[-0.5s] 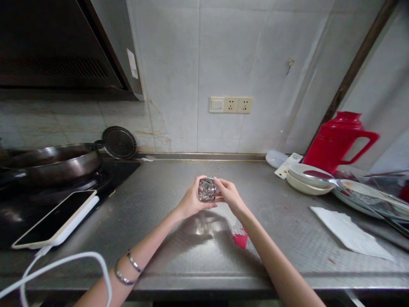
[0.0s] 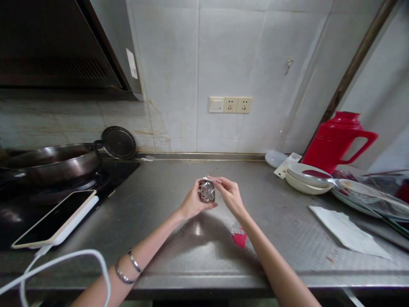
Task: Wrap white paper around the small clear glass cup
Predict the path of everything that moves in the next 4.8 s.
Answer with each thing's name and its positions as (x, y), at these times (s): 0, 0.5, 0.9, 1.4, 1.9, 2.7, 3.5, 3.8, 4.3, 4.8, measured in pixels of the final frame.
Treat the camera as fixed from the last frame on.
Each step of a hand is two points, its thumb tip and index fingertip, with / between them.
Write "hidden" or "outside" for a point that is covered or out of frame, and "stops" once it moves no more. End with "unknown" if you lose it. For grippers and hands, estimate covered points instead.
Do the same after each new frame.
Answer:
small folded white paper: (210, 178) (215, 175) (200, 178) (203, 185) (216, 172) (207, 180) (218, 172) (203, 184) (212, 179) (207, 180)
left hand: (218, 205)/(208, 181) (215, 198)/(204, 179) (216, 205)/(207, 180) (217, 208)/(211, 184) (217, 204)/(208, 183) (222, 202)/(213, 184) (217, 199)/(208, 186) (220, 204)/(213, 185) (218, 199)/(210, 189) (216, 194)/(209, 187)
right hand: (214, 182)/(207, 180) (220, 177)/(213, 177) (209, 182)/(199, 179) (212, 193)/(200, 189) (223, 175)/(215, 173) (216, 184)/(208, 182) (223, 175)/(217, 172) (213, 189)/(203, 186) (219, 179)/(211, 179) (216, 185)/(207, 180)

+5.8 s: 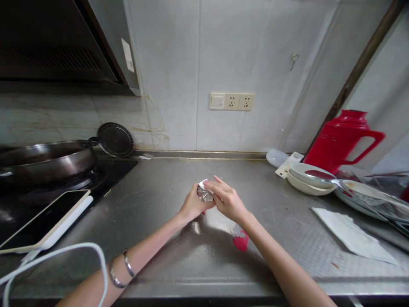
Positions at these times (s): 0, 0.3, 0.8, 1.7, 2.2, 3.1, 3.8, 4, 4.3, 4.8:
small folded white paper: (203, 183) (200, 192) (204, 185) (210, 177) (210, 178) (216, 183) (206, 183) (204, 187) (218, 175) (204, 187)
left hand: (216, 202)/(207, 186) (213, 200)/(205, 188) (213, 197)/(203, 187) (214, 197)/(205, 186) (216, 200)/(205, 178) (216, 210)/(210, 182) (217, 210)/(211, 183) (216, 207)/(208, 183) (216, 213)/(211, 185) (219, 212)/(215, 187)
right hand: (214, 193)/(201, 187) (213, 200)/(197, 194) (217, 191)/(205, 185) (217, 179)/(211, 178) (208, 194)/(206, 177) (212, 182)/(210, 188) (215, 187)/(206, 184) (214, 190)/(204, 189) (222, 179)/(214, 177) (213, 191)/(203, 190)

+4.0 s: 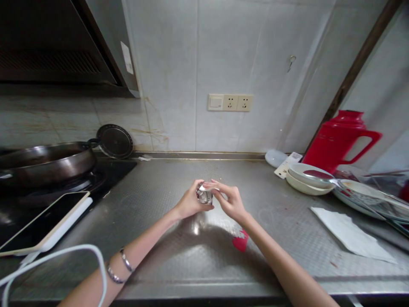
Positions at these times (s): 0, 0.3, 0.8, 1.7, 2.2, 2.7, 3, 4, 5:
small clear glass cup: (204, 194) (207, 196) (208, 199) (202, 189) (208, 198) (203, 190) (206, 193) (202, 187) (201, 186)
small folded white paper: (203, 188) (216, 175) (202, 187) (206, 183) (202, 189) (206, 190) (203, 184) (204, 182) (199, 194)
left hand: (215, 207)/(207, 183) (215, 213)/(210, 186) (217, 212)/(214, 188) (215, 198)/(207, 188) (216, 210)/(211, 189) (215, 201)/(208, 189) (218, 202)/(211, 188) (213, 192)/(208, 185) (213, 196)/(204, 185)
right hand: (212, 190)/(203, 190) (220, 179)/(213, 177) (212, 192)/(201, 190) (215, 189)/(206, 185) (212, 192)/(201, 188) (214, 190)/(204, 189) (213, 189)/(203, 185) (213, 189)/(204, 184) (210, 195)/(199, 192)

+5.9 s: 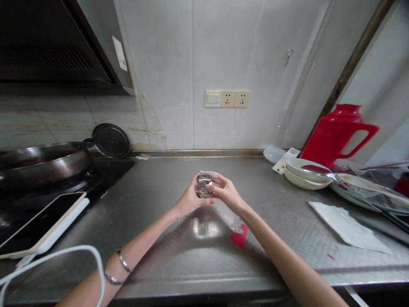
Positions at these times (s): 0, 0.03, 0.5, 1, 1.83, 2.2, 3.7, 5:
small folded white paper: (208, 174) (208, 174) (211, 176) (214, 172) (214, 173) (201, 180) (205, 181) (195, 194)
left hand: (215, 202)/(202, 173) (215, 204)/(202, 172) (212, 207)/(205, 176) (215, 205)/(204, 178) (210, 198)/(199, 175) (213, 207)/(207, 181) (212, 196)/(203, 182) (211, 198)/(204, 189)
right hand: (207, 186)/(205, 175) (208, 184)/(205, 175) (210, 178)/(205, 181) (216, 175)/(214, 184) (218, 178)/(210, 175) (211, 186)/(200, 181) (213, 184)/(203, 180) (205, 198)/(193, 197)

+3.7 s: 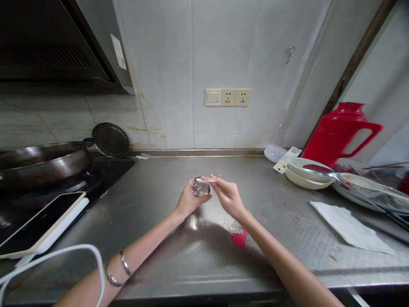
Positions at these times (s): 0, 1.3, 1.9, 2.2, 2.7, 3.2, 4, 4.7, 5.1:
small folded white paper: (205, 181) (195, 194) (204, 179) (203, 185) (212, 176) (209, 175) (210, 177) (205, 180) (203, 183)
left hand: (212, 196)/(204, 182) (212, 198)/(204, 189) (212, 194)/(206, 185) (209, 189)/(202, 183) (214, 199)/(209, 184) (214, 196)/(206, 177) (213, 208)/(204, 178) (215, 209)/(206, 180) (212, 204)/(203, 181)
right hand: (213, 184)/(203, 180) (206, 198)/(193, 197) (212, 186)/(202, 180) (214, 188)/(205, 189) (216, 175)/(213, 183) (206, 188)/(205, 176) (211, 176)/(209, 185) (212, 185)/(204, 182) (210, 190)/(201, 186)

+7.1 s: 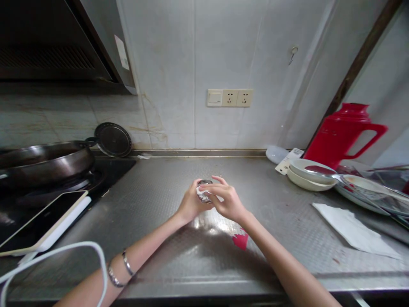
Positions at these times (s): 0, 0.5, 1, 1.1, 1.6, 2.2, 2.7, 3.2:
small folded white paper: (201, 193) (209, 176) (215, 176) (216, 172) (205, 180) (200, 195) (201, 189) (198, 193)
left hand: (215, 204)/(204, 181) (218, 203)/(208, 182) (215, 198)/(206, 183) (217, 201)/(209, 187) (218, 202)/(213, 186) (214, 201)/(209, 193) (212, 201)/(208, 191) (209, 198)/(202, 187)
right hand: (208, 193)/(199, 196) (214, 180)/(208, 177) (221, 176)/(213, 174) (220, 176)/(213, 174) (214, 185)/(205, 181) (208, 196)/(196, 196) (211, 193)/(198, 188) (208, 194)/(197, 192)

